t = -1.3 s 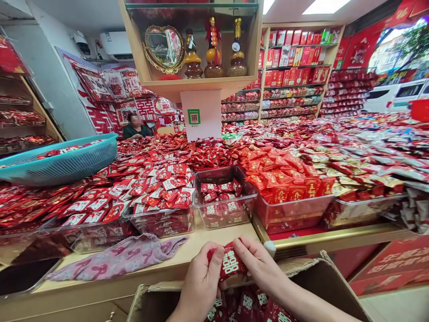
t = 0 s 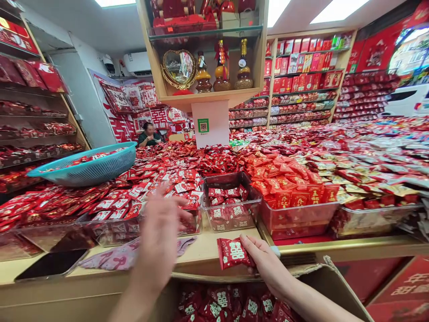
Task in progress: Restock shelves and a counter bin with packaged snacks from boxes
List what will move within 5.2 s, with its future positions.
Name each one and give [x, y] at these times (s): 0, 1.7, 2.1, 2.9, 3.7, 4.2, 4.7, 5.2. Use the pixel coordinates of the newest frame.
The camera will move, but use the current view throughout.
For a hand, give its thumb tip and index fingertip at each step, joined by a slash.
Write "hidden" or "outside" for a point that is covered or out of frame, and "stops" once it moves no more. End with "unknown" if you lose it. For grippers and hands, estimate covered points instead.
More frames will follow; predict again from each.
red snack packet with white characters: [235, 252] [220, 252] [221, 255] [212, 196] hidden hidden hidden hidden
left hand: [177, 205]/[189, 203] [208, 235]/[208, 225] unknown
right hand: [240, 235]/[241, 253] [227, 242]/[229, 239] [229, 267]/[229, 252] [217, 206]/[218, 197] [225, 289]/[226, 289] unknown

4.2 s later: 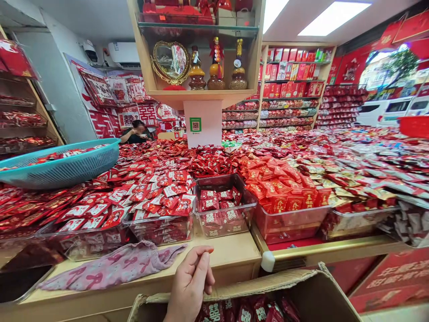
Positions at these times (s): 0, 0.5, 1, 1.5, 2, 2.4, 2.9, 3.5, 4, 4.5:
red snack packet with white characters: hidden hidden [213, 258] [216, 259] [213, 259] [213, 258] [210, 262] [212, 221] hidden hidden
left hand: [210, 254]/[212, 250] [203, 252]/[213, 255] [211, 249]/[215, 242] [216, 252]/[211, 258] [204, 244]/[204, 252] [201, 242]/[202, 251] [195, 246]/[195, 241] [189, 247]/[196, 240] [195, 250]/[200, 245] [197, 250]/[203, 248]

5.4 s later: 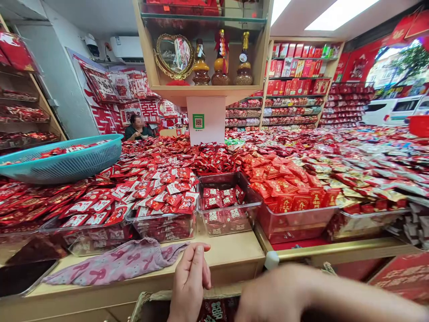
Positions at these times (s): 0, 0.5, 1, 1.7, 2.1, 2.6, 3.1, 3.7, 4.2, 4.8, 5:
red snack packet with white characters: hidden hidden hidden [219, 260] [221, 259] [219, 259] [218, 261] [220, 198] hidden hidden hidden
left hand: [201, 249]/[206, 247] [204, 249]/[208, 247] [199, 247]/[213, 256] [219, 249]/[218, 237] [213, 248]/[214, 248] [210, 243]/[211, 245] [205, 243]/[208, 245] [203, 244]/[207, 247] [206, 247]/[211, 253] stops

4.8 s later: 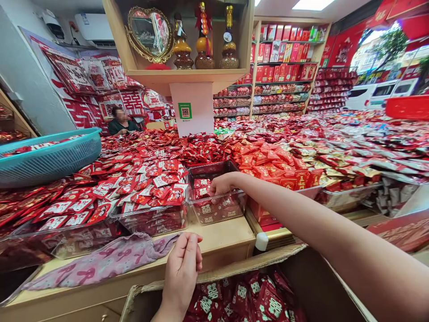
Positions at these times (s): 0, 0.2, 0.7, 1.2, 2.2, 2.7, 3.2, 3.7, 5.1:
red snack packet with white characters: hidden hidden hidden hidden hidden hidden hidden [213, 256] [199, 243]
left hand: [196, 236]/[201, 241] [196, 236]/[201, 241] [198, 236]/[202, 241] [197, 236]/[201, 241] [199, 236]/[201, 242] [196, 236]/[201, 243] [199, 237]/[202, 240] [193, 243]/[213, 239] [192, 234]/[196, 237]
right hand: [212, 210]/[216, 204] [211, 206]/[215, 204] [205, 203]/[212, 202] [209, 208]/[211, 202] [196, 199]/[207, 198] [208, 259]/[211, 267] outside [220, 241]/[225, 251] [207, 233]/[204, 243]

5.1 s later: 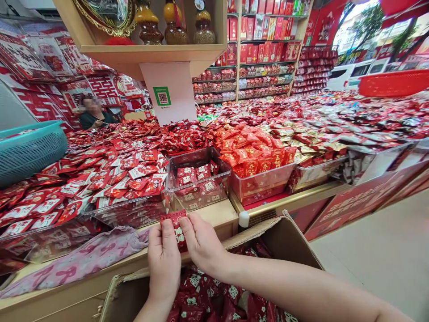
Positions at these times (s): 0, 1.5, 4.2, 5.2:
red snack packet with white characters: [177, 230] [204, 173] hidden hidden
left hand: [168, 223]/[175, 225] [172, 227]/[178, 228] [177, 229]/[182, 232] [171, 229]/[178, 232]
right hand: [183, 220]/[182, 230] [212, 187]/[212, 183] [209, 184]/[208, 183] [223, 309]/[211, 304]

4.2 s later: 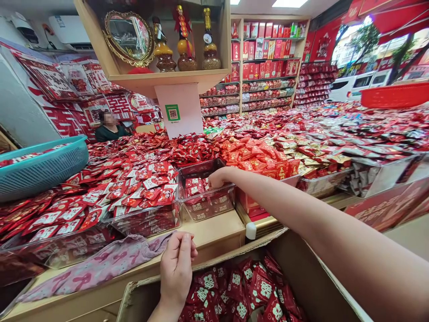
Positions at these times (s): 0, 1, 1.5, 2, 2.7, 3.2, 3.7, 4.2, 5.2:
red snack packet with white characters: hidden hidden hidden [203, 259] [209, 265] [214, 254] [210, 247] [204, 247] [201, 186]
left hand: [189, 237]/[193, 240] [184, 236]/[189, 240] [185, 237]/[191, 241] [179, 236]/[202, 240] [206, 244]/[203, 243] [211, 240]/[207, 244] [205, 237]/[201, 223] [194, 240]/[184, 219] [174, 232]/[173, 216]
right hand: [217, 194]/[216, 194] [234, 321]/[221, 317] [230, 306]/[219, 292] [212, 260]/[218, 262] [209, 243]/[218, 256] [216, 227]/[222, 242] [216, 251]/[221, 252] [205, 268]/[209, 240] [203, 196]/[211, 189]

